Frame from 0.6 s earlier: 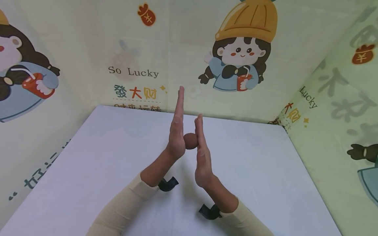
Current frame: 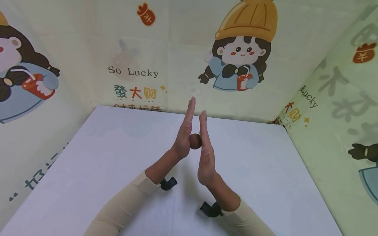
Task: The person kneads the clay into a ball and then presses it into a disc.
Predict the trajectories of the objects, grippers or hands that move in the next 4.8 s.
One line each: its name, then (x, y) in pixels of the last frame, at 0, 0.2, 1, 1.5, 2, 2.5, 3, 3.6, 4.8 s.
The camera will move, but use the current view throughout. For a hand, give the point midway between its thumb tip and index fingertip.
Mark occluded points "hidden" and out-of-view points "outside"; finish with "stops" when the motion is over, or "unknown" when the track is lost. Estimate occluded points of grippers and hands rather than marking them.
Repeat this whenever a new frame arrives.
brown clay ball: (196, 141) (199, 142) (207, 145) (202, 145) (193, 142) (190, 139) (197, 141) (205, 145) (205, 147)
left hand: (192, 110) (198, 114) (205, 126) (199, 121) (184, 106) (180, 102) (193, 113) (203, 124) (203, 126)
right hand: (205, 131) (208, 128) (220, 120) (215, 124) (203, 131) (201, 133) (207, 128) (218, 122) (215, 124)

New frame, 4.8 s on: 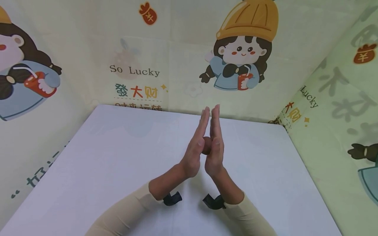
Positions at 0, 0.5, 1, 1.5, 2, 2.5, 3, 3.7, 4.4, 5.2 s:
brown clay ball: (207, 146) (205, 146) (215, 145) (222, 159) (227, 170) hidden hidden hidden hidden hidden
left hand: (205, 125) (206, 123) (206, 124) (198, 132) (192, 135) (190, 137) unknown
right hand: (217, 123) (214, 122) (220, 124) (220, 149) (224, 149) (215, 152) (211, 152) stops

